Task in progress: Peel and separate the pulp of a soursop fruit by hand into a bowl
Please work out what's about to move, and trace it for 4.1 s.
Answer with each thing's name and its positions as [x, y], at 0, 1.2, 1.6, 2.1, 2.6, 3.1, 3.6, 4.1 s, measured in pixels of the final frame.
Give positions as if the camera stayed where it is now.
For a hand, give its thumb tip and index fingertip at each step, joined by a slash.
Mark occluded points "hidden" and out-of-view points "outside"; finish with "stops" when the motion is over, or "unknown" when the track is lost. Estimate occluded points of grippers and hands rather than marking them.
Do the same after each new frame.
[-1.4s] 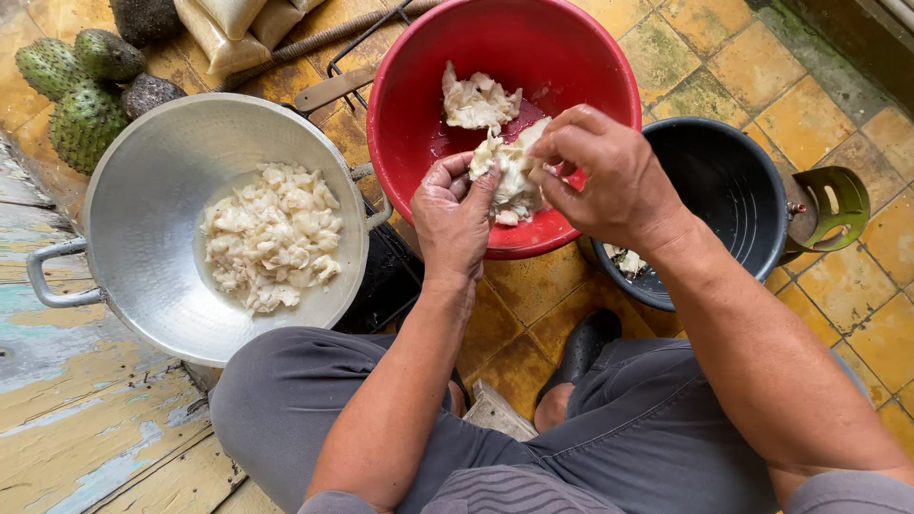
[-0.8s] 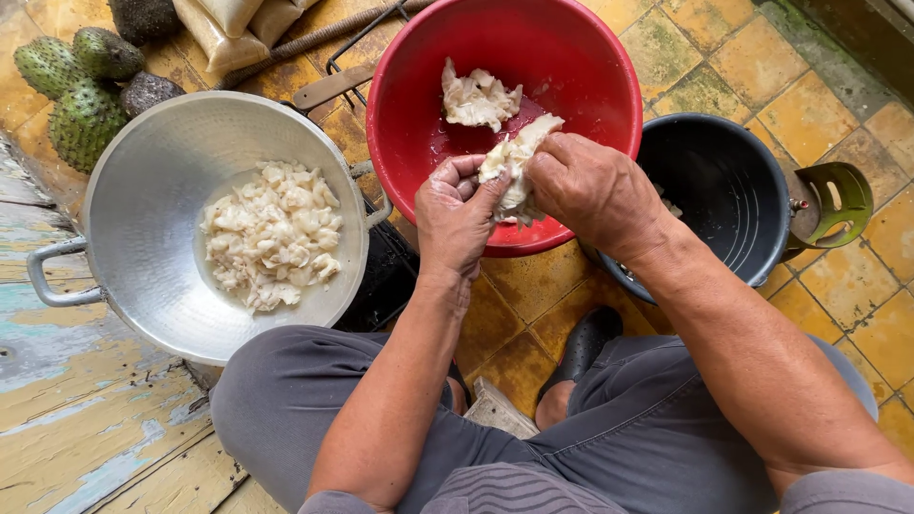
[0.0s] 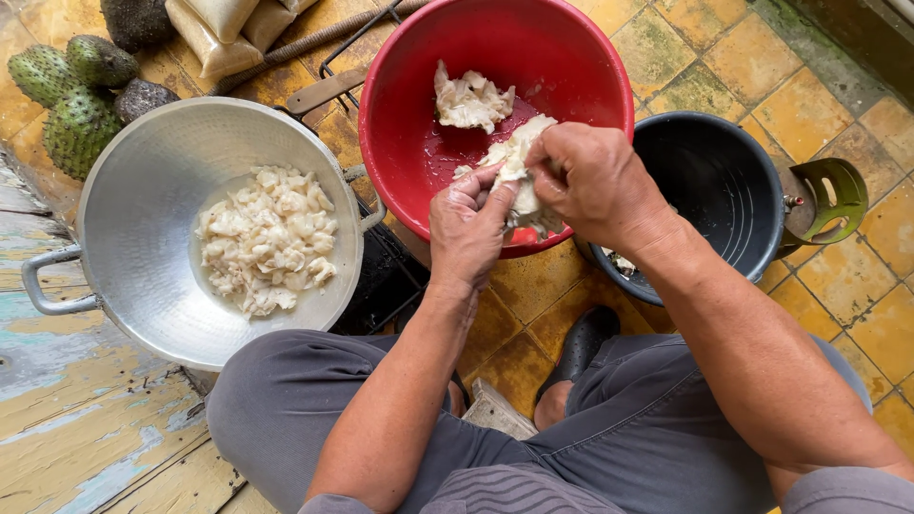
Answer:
soursop piece with white pulp and dark skin: [517, 183] [510, 190] [505, 183] [507, 182] [497, 169] [471, 159] [485, 168] [488, 165]
left hand: [506, 184]/[503, 167] [475, 167]/[467, 162] [471, 165]/[458, 161] [500, 170]/[472, 161] [468, 168]/[450, 157] [446, 163]/[429, 157] [508, 195]/[418, 169] [499, 191]/[416, 161]
right hand: [540, 167]/[542, 172] [541, 174]/[548, 183] [535, 178]/[543, 177] [530, 174]/[542, 181] [577, 140]/[571, 149] [526, 184]/[527, 160] [536, 179]/[533, 181] [550, 169]/[545, 163]

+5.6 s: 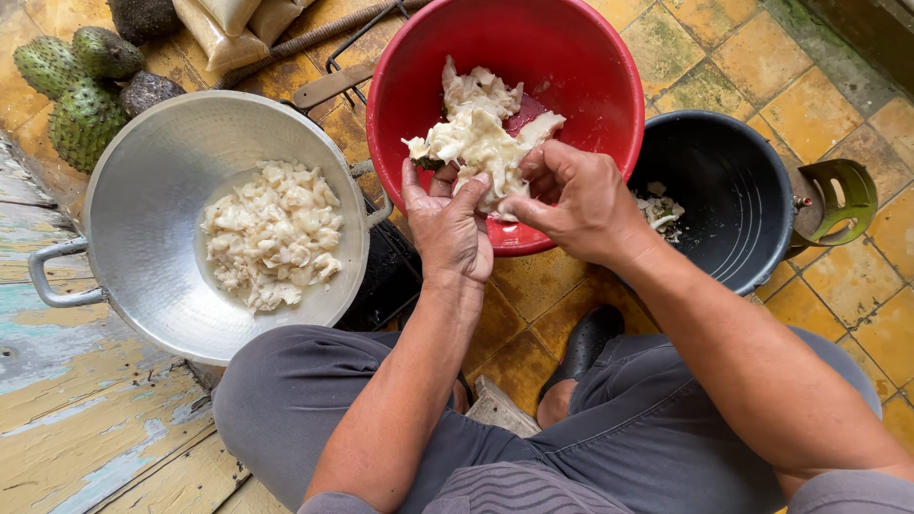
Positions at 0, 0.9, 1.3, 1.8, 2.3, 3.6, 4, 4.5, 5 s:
soursop piece with white pulp and dark skin: [471, 153] [460, 163] [461, 164] [464, 164] [448, 160] [453, 161] [446, 153] [455, 156] [494, 162]
left hand: [484, 182]/[409, 157] [482, 172]/[426, 158] [508, 183]/[441, 166] [511, 186]/[443, 165] [471, 173]/[410, 161] [482, 166]/[409, 154] [465, 170]/[400, 155] [469, 188]/[417, 141] [486, 171]/[480, 149]
right hand: [510, 200]/[522, 184] [571, 137]/[566, 140] [526, 165]/[528, 174] [537, 162]/[545, 167] [553, 164]/[537, 180] [530, 195]/[528, 188] [553, 185]/[545, 189] [558, 167]/[550, 170] [556, 142]/[550, 139]

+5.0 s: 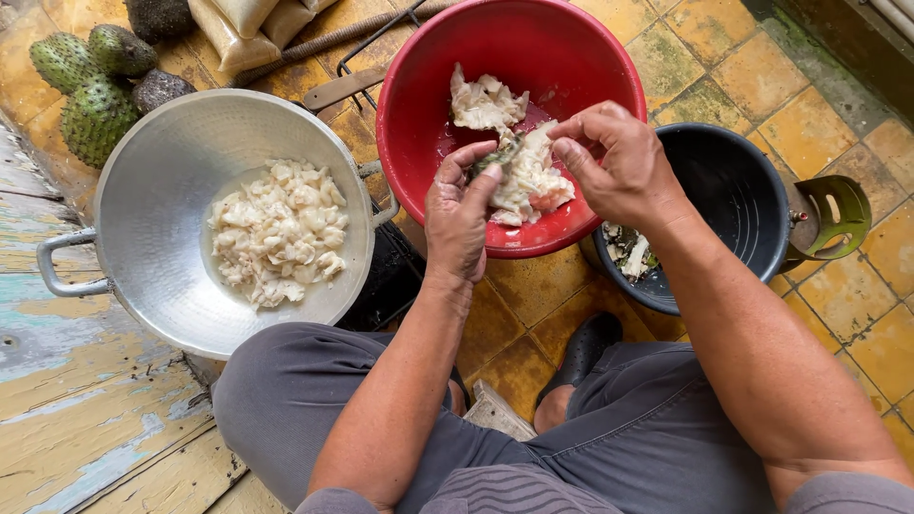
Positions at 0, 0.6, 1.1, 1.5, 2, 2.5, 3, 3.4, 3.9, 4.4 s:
soursop piece with white pulp and dark skin: [503, 160] [556, 176] [683, 176] [646, 217] hidden hidden hidden hidden hidden hidden
soursop piece with white pulp and green skin: [486, 101] [486, 101] [486, 101] [486, 101] [462, 101] [465, 87] [480, 145] [495, 157] [510, 155] [494, 149]
left hand: [494, 169]/[489, 147] [568, 214]/[502, 109] [522, 179]/[493, 140] [492, 171]/[465, 146] [414, 178]/[439, 174] [408, 174]/[430, 170] [490, 164]/[476, 167] [513, 174]/[486, 154] [524, 196]/[499, 154] [503, 176]/[473, 139]
right hand: [564, 143]/[557, 140] [569, 170]/[563, 142] [696, 177]/[705, 150] [676, 195]/[686, 181] [489, 136]/[493, 101] [501, 102]/[494, 88] [521, 156]/[515, 163] [516, 180]/[522, 154] [518, 186]/[517, 170] [557, 156]/[553, 151]

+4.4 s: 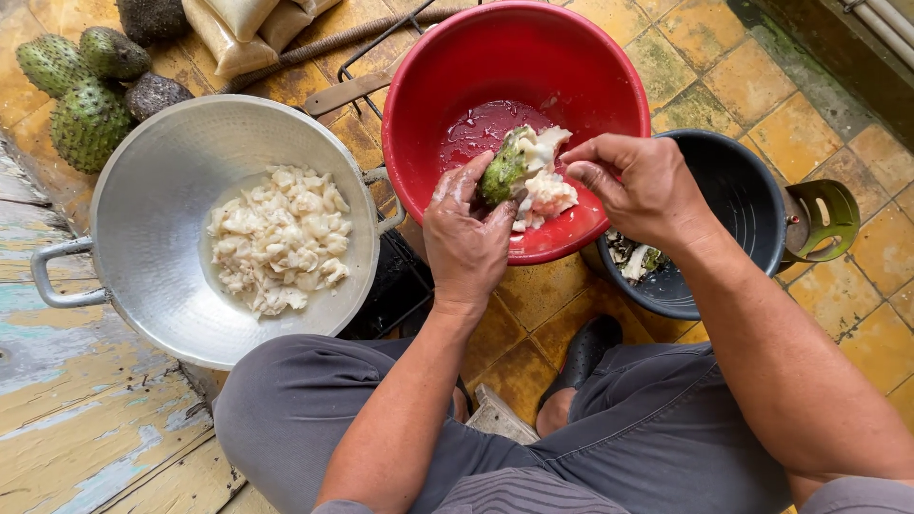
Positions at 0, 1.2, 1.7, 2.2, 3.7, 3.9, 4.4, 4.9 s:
soursop piece with white pulp and green skin: [517, 163] [535, 179] [531, 185] [530, 186] [528, 189] [528, 189] [513, 168] [511, 183]
left hand: [522, 189]/[491, 151] [542, 213]/[523, 169] [537, 211]/[516, 170] [544, 211]/[516, 172] [539, 203]/[518, 177] [523, 189]/[503, 173] [488, 185]/[471, 165] [503, 196]/[483, 172]
right hand: [573, 168]/[568, 163] [553, 189]/[546, 180] [547, 177]/[539, 175] [548, 167]/[543, 180] [534, 185]/[545, 195] [558, 182]/[566, 191] [598, 157]/[575, 161] [566, 157]/[562, 156]

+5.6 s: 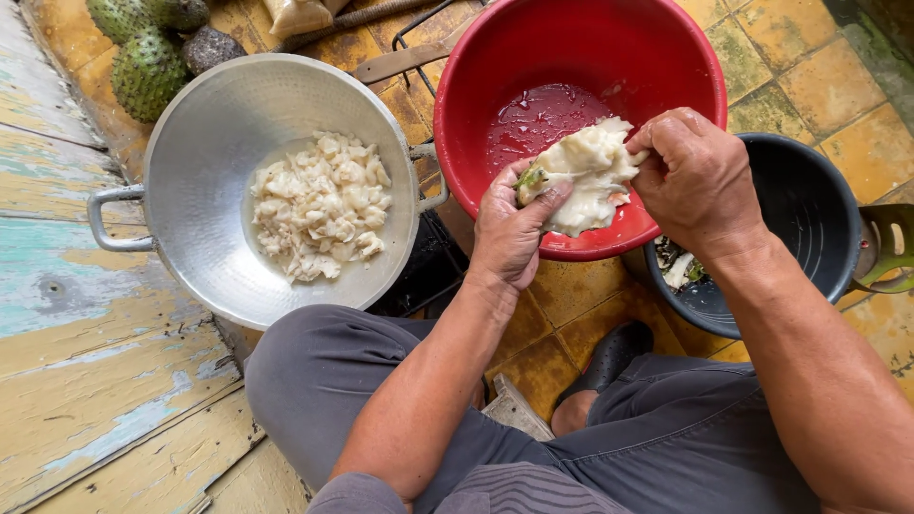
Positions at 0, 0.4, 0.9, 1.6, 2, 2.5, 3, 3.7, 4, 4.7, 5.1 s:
soursop piece with white pulp and green skin: [577, 174] [564, 169] [566, 176] [570, 183] [572, 193] [570, 197] [566, 197] [559, 183] [559, 182] [569, 190] [563, 183]
left hand: [564, 192]/[547, 160] [549, 183]/[535, 157] [558, 178]/[537, 164] [585, 192]/[572, 148] [586, 205]/[586, 150] [574, 208]/[579, 156] [571, 193]/[552, 173] [560, 182]/[535, 158] [561, 183]/[536, 159] [577, 187]/[549, 159] [572, 187]/[543, 157]
right hand: [654, 154]/[642, 149] [615, 176]/[619, 146] [635, 142]/[625, 143] [599, 163]/[607, 143] [607, 160]/[607, 152] [617, 151]/[613, 153] [603, 170]/[616, 181] [665, 144]/[659, 152] [608, 172]/[615, 171] [625, 158]/[637, 178] [654, 141]/[650, 152]

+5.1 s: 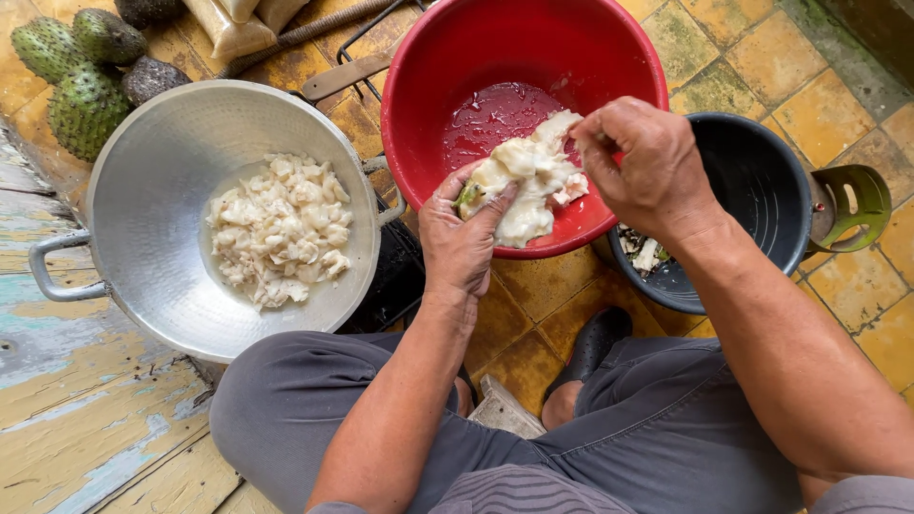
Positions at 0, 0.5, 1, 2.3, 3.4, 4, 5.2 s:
soursop piece with white pulp and green skin: [508, 187] [507, 194] [509, 196] [470, 163] [508, 186] [510, 192] [520, 219]
left hand: [516, 190]/[486, 163] [523, 192]/[491, 164] [521, 194]/[492, 165] [459, 168]/[434, 153] [479, 175]/[474, 170] [479, 173]/[475, 172] [530, 206]/[522, 181]
right hand: [590, 136]/[588, 147] [549, 162]/[557, 173] [553, 161]/[557, 179] [582, 143]/[566, 142] [559, 164]/[559, 170] [595, 136]/[599, 146] [550, 188]/[569, 203]

